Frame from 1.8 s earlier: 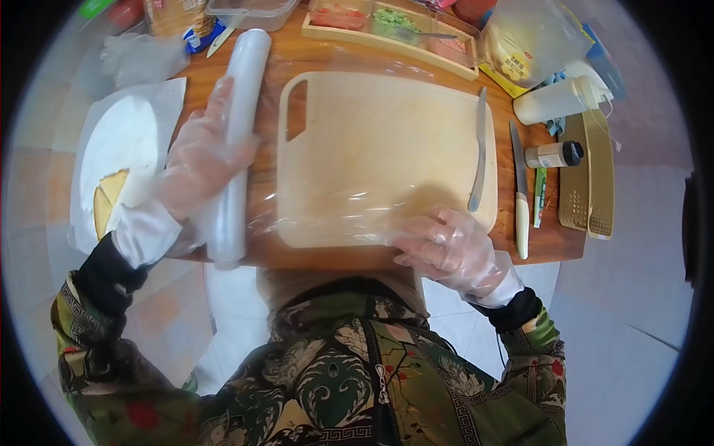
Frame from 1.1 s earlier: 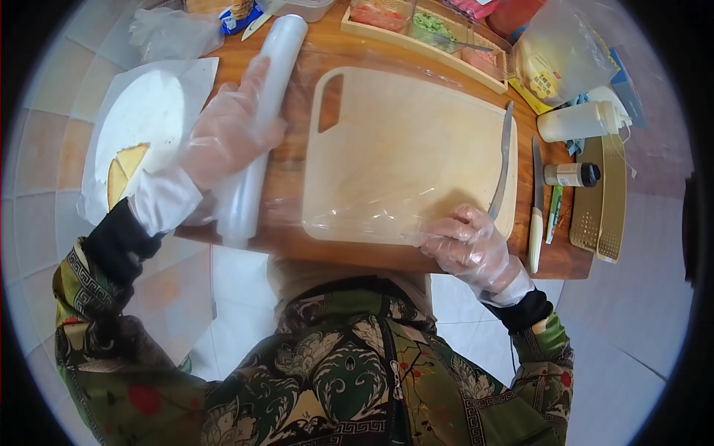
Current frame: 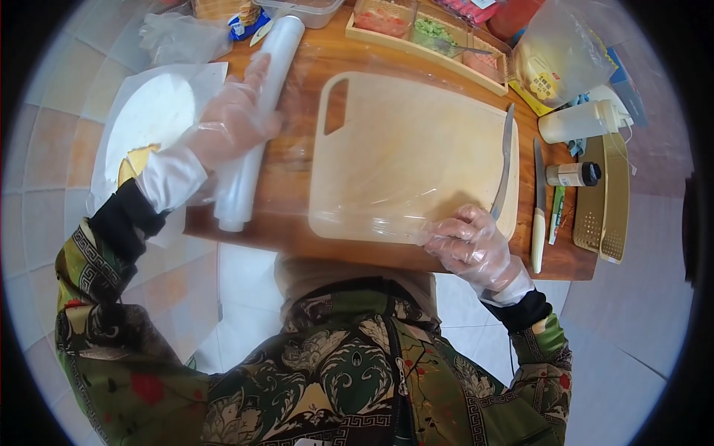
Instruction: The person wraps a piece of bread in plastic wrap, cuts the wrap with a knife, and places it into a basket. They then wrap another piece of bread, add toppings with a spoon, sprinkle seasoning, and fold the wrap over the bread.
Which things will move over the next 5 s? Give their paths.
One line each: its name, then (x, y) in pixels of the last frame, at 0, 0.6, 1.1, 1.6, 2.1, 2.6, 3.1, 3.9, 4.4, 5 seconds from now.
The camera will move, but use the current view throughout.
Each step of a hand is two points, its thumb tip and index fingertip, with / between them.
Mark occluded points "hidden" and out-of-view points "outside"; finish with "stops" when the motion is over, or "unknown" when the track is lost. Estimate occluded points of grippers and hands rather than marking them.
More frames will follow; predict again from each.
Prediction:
roll of plastic wrap: (254, 123) (251, 119) (247, 116) stops
clear sheet of plastic wrap: (370, 151) (371, 149) (372, 148) (371, 150) (357, 151) (354, 152) (361, 152) (353, 144) stops
left hand: (280, 113)/(258, 52) (268, 114)/(260, 51) (264, 117)/(260, 50) (268, 117)/(264, 51) (262, 139)/(269, 91) (269, 217)/(279, 200) unknown
right hand: (439, 248)/(428, 243) (439, 249)/(427, 242) (441, 250)/(428, 243) (442, 250)/(428, 244) (443, 247)/(423, 242) (438, 248)/(418, 241) (439, 253)/(425, 245) (305, 216)/(307, 200) (315, 214)/(316, 210) (342, 230)/(319, 215)

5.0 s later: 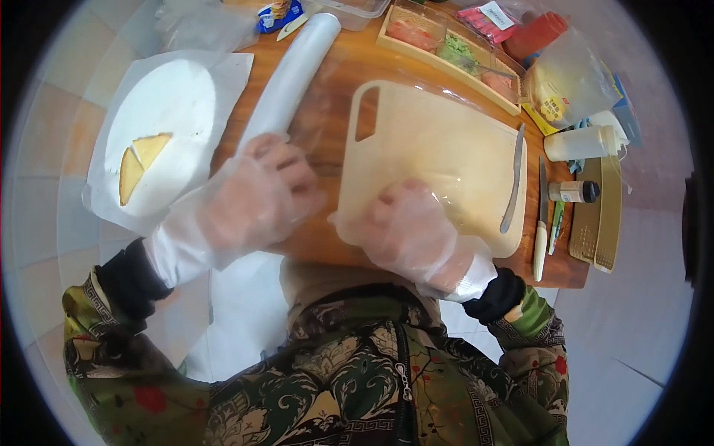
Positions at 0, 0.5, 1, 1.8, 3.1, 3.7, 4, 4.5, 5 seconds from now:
clear sheet of plastic wrap: (390, 154) (398, 159) (421, 171) (411, 169) (426, 167) (416, 165) (415, 162) (421, 166) (412, 167)
left hand: (295, 213)/(307, 208) (291, 221)/(330, 211) (343, 186)/(373, 180) (351, 185)/(371, 177) (395, 205)/(419, 195) (436, 269)/(467, 250) (444, 294)/(477, 275) (406, 123)/(411, 103) (391, 100)/(398, 91)
right hand: (373, 239)/(349, 222) (363, 295)/(341, 278) (480, 258)/(481, 249) (473, 255)/(475, 250) (490, 113)/(493, 121) (475, 100)/(473, 101) (482, 103)/(480, 105) (505, 118)/(497, 105) (440, 251)/(431, 238)

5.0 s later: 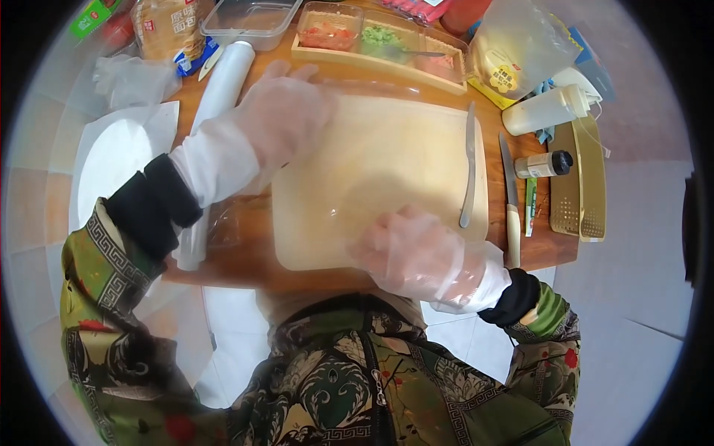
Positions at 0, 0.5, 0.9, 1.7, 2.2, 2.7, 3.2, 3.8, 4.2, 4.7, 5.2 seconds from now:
clear sheet of plastic wrap: (346, 178) (348, 181) (350, 184) (345, 185) (349, 182) (359, 183) (371, 183) (371, 183) (371, 183) (371, 183) (356, 180)
white-handled knife: (511, 203) (511, 203) (511, 203) (511, 203) (511, 203) (511, 203) (511, 203) (511, 203) (511, 203) (516, 180) (525, 196)
left hand: (308, 115)/(318, 103) (306, 122)/(327, 102) (305, 117)/(327, 96) (300, 119)/(325, 95) (303, 119)/(331, 95) (298, 109)/(335, 74) (303, 250)/(332, 238) (298, 259)/(321, 251) (295, 210)/(318, 197) (299, 168)/(327, 157) (301, 114)/(321, 96)
right hand: (383, 264)/(371, 251) (377, 292)/(353, 276) (375, 308)/(346, 297) (370, 290)/(341, 268) (377, 295)/(344, 276) (422, 278)/(399, 264) (468, 182)/(480, 153) (477, 185)/(495, 153) (476, 197)/(489, 169) (509, 186)/(520, 160) (514, 216)/(522, 193)

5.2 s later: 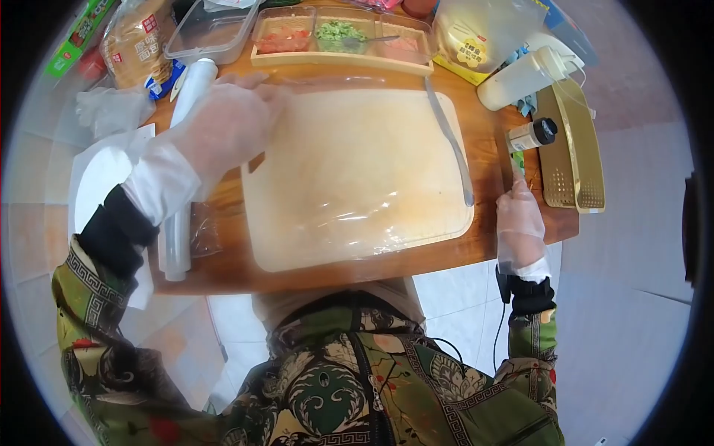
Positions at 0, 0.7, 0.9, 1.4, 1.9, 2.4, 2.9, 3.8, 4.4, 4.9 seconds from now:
white-handled knife: (513, 173) (497, 182) (471, 180) (382, 241) (357, 236) (360, 235) (362, 236) (368, 232) (371, 231) (375, 233)
left hand: (262, 119)/(281, 99) (245, 115)/(279, 83) (241, 107)/(266, 79) (283, 170)/(291, 168) (284, 205)/(299, 196) (284, 197)/(289, 190) (292, 208)/(292, 184) (286, 204)/(287, 183) (261, 256)/(287, 242) (274, 279)/(294, 256)
right hand: (504, 194)/(510, 169) (498, 203)/(497, 163) (489, 203)/(481, 171) (406, 259)/(405, 231) (388, 234)/(385, 220) (401, 245)/(371, 227) (402, 255)/(375, 241) (406, 249)/(387, 233) (410, 248)/(396, 232) (410, 252)/(395, 237)

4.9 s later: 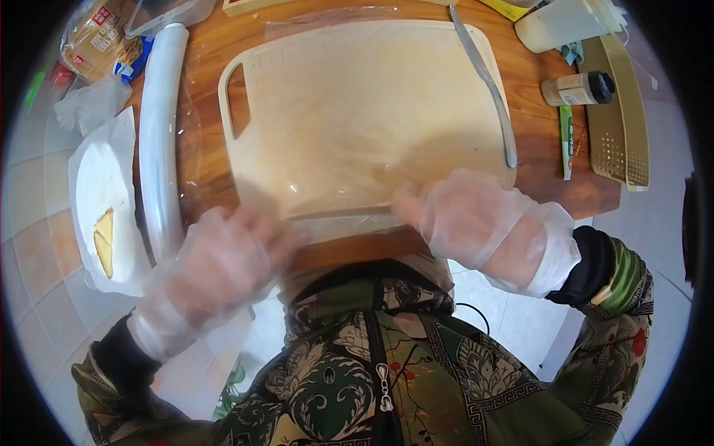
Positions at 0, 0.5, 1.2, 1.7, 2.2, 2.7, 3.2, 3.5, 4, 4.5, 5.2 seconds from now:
clear sheet of plastic wrap: (332, 132) (333, 132) (336, 131) (335, 131) (338, 134) (346, 133) (359, 129) (351, 129) (342, 135) (353, 131) (372, 126)
white-handled knife: (390, 211) (393, 215) (403, 210) (430, 206) (472, 200) (497, 198) (564, 169) (547, 136) (539, 135) stops
left hand: (276, 260)/(297, 231) (278, 259)/(307, 233) (279, 253)/(305, 224) (273, 258)/(310, 221) (276, 248)/(304, 228) (274, 249)/(306, 228) (279, 253)/(305, 231) (279, 253)/(305, 228) (272, 258)/(301, 241) (380, 252)/(388, 224) (378, 234)/(388, 225)
right hand: (437, 231)/(419, 211) (438, 229)/(426, 212) (444, 223)/(422, 197) (474, 212)/(442, 188) (500, 205)/(479, 185) (516, 200)/(513, 191) (572, 191)/(570, 180) (546, 143)/(552, 93) (486, 199)/(471, 177) (451, 172)/(461, 179) (444, 185)/(458, 185)

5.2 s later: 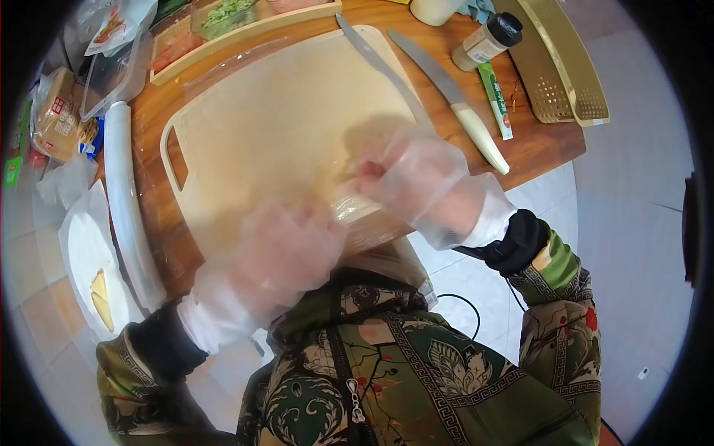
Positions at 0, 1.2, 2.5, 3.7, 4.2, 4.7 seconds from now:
clear sheet of plastic wrap: (279, 151) (261, 174) (240, 188) (246, 196) (254, 170) (234, 164)
left hand: (312, 244)/(318, 234) (273, 319)/(273, 315) (279, 324)/(270, 319) (267, 346)/(255, 341) (164, 236)/(164, 244) (152, 136)/(145, 145)
right hand: (358, 183)/(376, 179) (353, 180)/(369, 176) (232, 120)/(227, 113) (224, 122)/(220, 116) (207, 107)/(199, 100) (201, 78)/(173, 70)

